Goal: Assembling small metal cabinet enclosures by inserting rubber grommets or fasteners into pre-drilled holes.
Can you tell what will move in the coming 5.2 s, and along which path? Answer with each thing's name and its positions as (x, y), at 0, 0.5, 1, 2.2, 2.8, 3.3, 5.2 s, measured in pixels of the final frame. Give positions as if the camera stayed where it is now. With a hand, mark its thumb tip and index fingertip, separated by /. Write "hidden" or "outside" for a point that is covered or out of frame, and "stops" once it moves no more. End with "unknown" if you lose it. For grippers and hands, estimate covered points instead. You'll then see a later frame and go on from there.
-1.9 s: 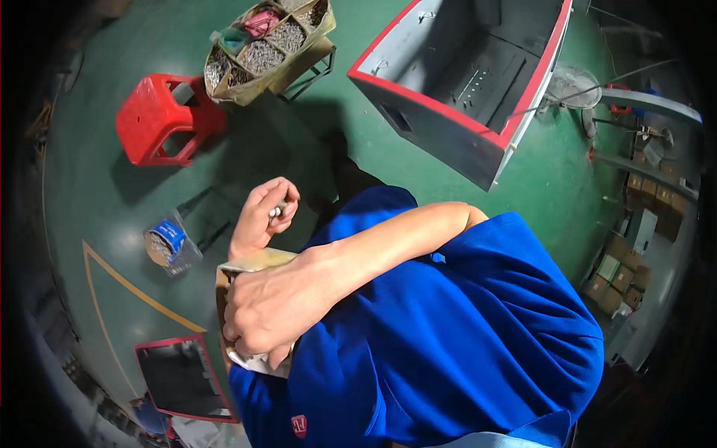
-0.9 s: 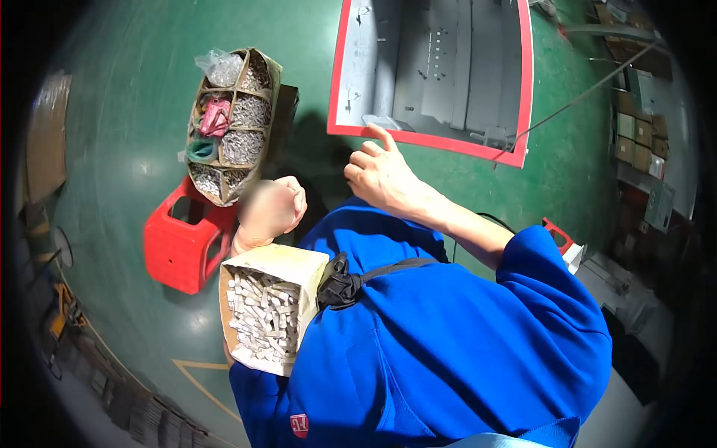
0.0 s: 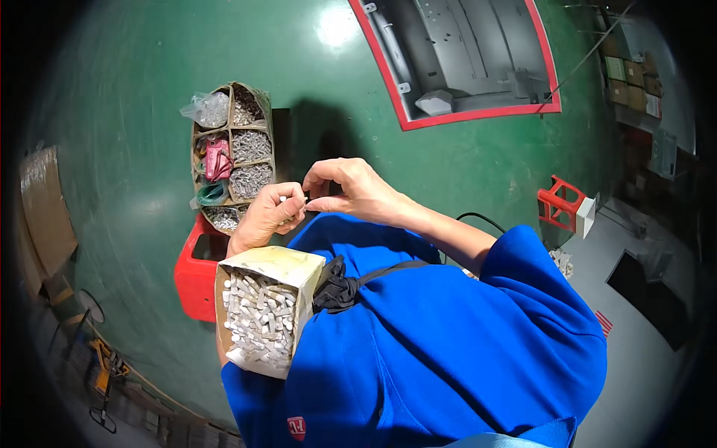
grey metal cabinet with red rim: (459, 58) (459, 58) (459, 58) outside outside outside outside
handful of small white plugs: (285, 202) (271, 227) (274, 246) (336, 169) (372, 137) (415, 95) outside
single small white plug: hidden (288, 207) (320, 204) (518, 20) hidden hidden hidden
left hand: (298, 195)/(298, 211) (284, 208)/(291, 220) (281, 214)/(283, 239) (349, 138)/(349, 158) (379, 110)/(378, 129) (428, 76)/(424, 94) outside/(571, 3)
right hand: (314, 207)/(312, 190) (290, 221)/(292, 207) (320, 209)/(320, 200) (521, 19)/(524, 20) outside outside (540, 14)/(540, 17)

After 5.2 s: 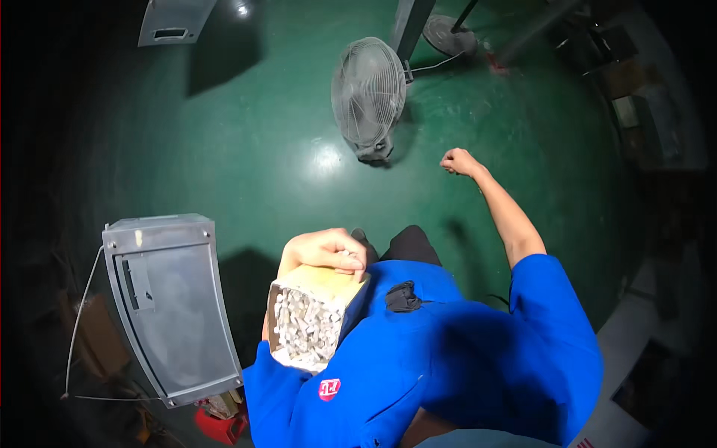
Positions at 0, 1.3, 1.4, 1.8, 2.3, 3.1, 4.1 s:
floor fan with wire cage: (369, 92) (359, 167) (362, 167) (376, 180) (374, 191) (366, 174) hidden
handful of small white plugs: (350, 258) hidden hidden (495, 187) (493, 171) hidden hidden
left hand: (364, 279)/(361, 291) (486, 198)/(494, 205) (493, 185)/(502, 190) (502, 176)/(510, 180) (499, 157)/(509, 163) (491, 166)/(499, 171) (341, 423)/(339, 413)
right hand: (432, 163)/(435, 165) (383, 137)/(376, 135) (382, 136)/(377, 134) (385, 140)/(379, 142) (389, 154)/(390, 150) (402, 138)/(398, 140) (360, 421)/(349, 426)

